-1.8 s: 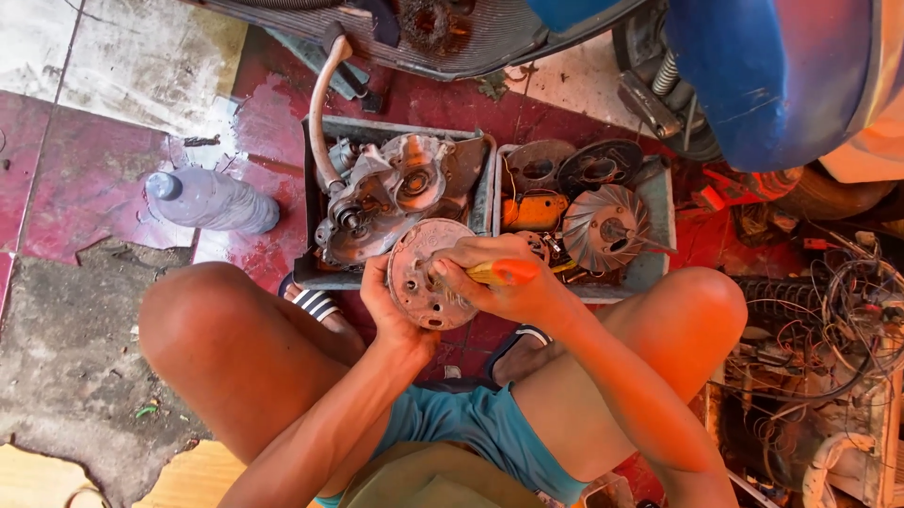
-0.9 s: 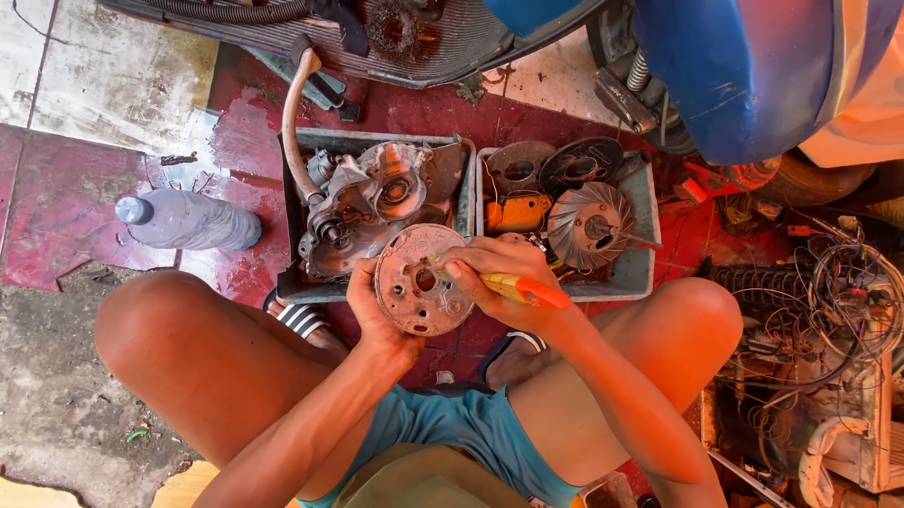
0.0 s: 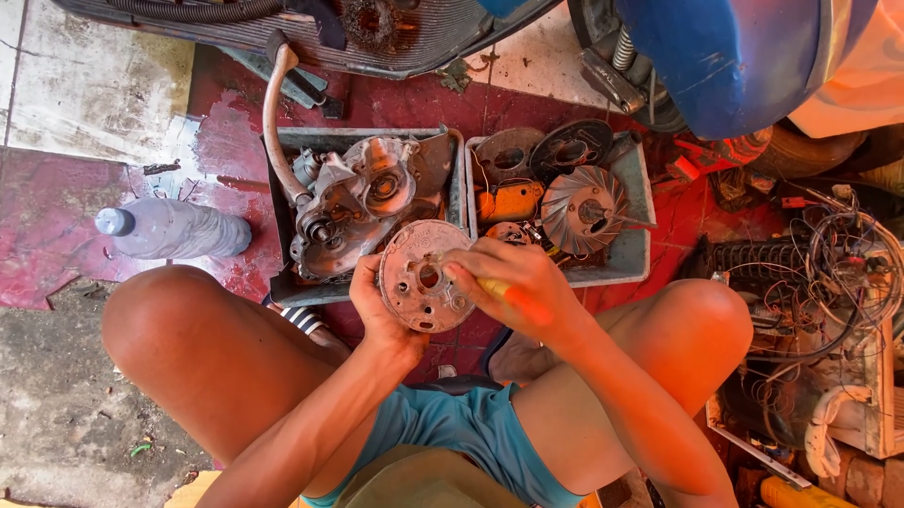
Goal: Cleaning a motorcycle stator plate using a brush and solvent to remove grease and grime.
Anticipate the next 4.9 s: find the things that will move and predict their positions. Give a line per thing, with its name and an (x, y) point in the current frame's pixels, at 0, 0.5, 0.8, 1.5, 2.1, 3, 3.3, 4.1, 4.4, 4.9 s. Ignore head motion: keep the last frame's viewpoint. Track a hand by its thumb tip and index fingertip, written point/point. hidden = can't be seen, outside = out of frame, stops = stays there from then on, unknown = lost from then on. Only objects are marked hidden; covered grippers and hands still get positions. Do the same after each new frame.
yellow and orange paintbrush: (494, 288) (501, 275) (502, 267) (477, 251) (478, 263) (472, 262) (469, 262) (477, 268) (481, 283) (482, 271)
left hand: (383, 245)/(390, 265) (383, 245)/(398, 261) (382, 250)/(401, 262) (375, 252)/(397, 262) (375, 259)/(393, 272) (375, 248)/(396, 259) (380, 247)/(406, 256) (389, 245)/(411, 264) stops
right hand: (455, 268)/(441, 263) (460, 264)/(447, 264) (452, 255)/(442, 259) (437, 255)/(431, 265) (433, 255)/(423, 265) (425, 248)/(433, 276) (430, 261)/(429, 283) (430, 262)/(443, 285) (432, 279)/(435, 292) (437, 262)/(437, 272)

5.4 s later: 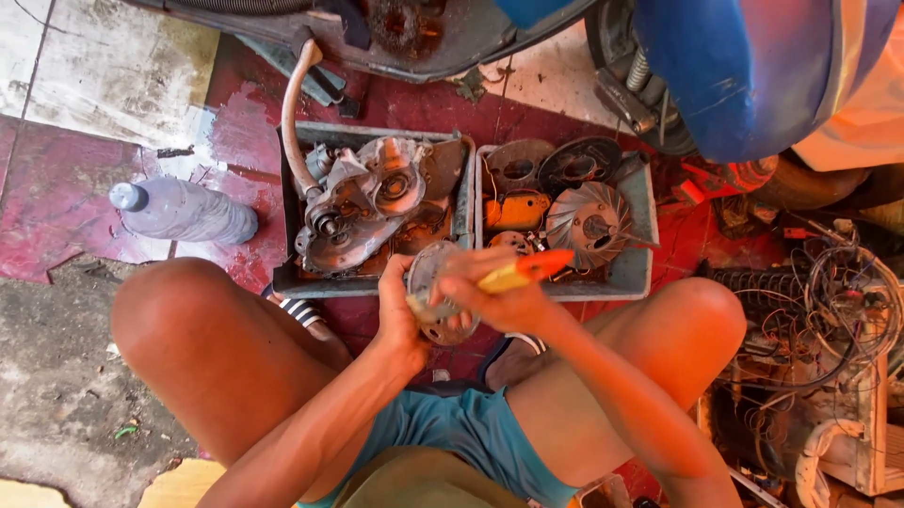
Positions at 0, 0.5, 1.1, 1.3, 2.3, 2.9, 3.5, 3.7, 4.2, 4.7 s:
round metal plate with holes: (444, 292) (447, 292) (439, 289) (440, 286) (421, 285) (435, 304) stops
yellow and orange paintbrush: (494, 281) (507, 247) (486, 292) (496, 244) (509, 256) (498, 293) (498, 252) (479, 297) (499, 269) (497, 282)
left hand: (415, 246)/(434, 271) (416, 242)/(438, 261) (407, 248)/(426, 275) (398, 257)/(427, 259) (376, 254)/(392, 266) (403, 266)/(429, 280) (402, 266)/(428, 275) (399, 270)/(432, 297) (407, 264)/(431, 276) (409, 265)/(434, 277)
right hand: (445, 277)/(442, 296) (464, 241)/(453, 251) (431, 292)/(430, 314) (448, 232)/(441, 250) (461, 254)/(459, 274) (447, 279)/(439, 298) (452, 237)/(443, 254) (429, 289)/(419, 310) (451, 259)/(443, 285) (449, 266)/(438, 284)

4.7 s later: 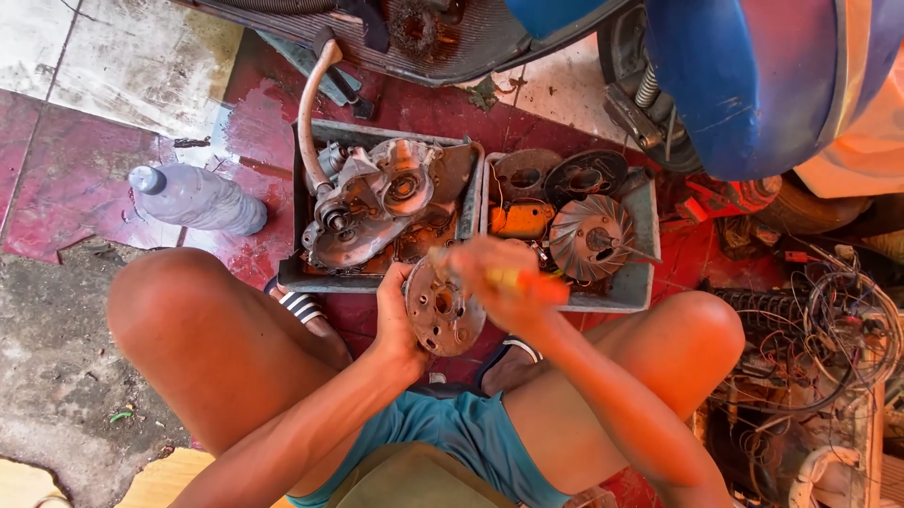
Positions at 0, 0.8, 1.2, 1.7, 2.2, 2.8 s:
round metal plate with holes: (445, 303) (438, 298) (429, 292) (434, 291) (438, 290) (435, 280)
yellow and orange paintbrush: (504, 278) (501, 275) (505, 271) (492, 261) (497, 254) (533, 269)
left hand: (418, 259)/(441, 272) (409, 255)/(440, 269) (388, 251)/(416, 262) (395, 253)/(420, 266) (410, 252)/(440, 262) (392, 247)/(428, 245)
right hand: (459, 259)/(447, 277) (459, 255)/(449, 262) (462, 249)/(449, 259) (453, 259)/(446, 282) (461, 250)/(449, 268) (487, 257)/(471, 253)

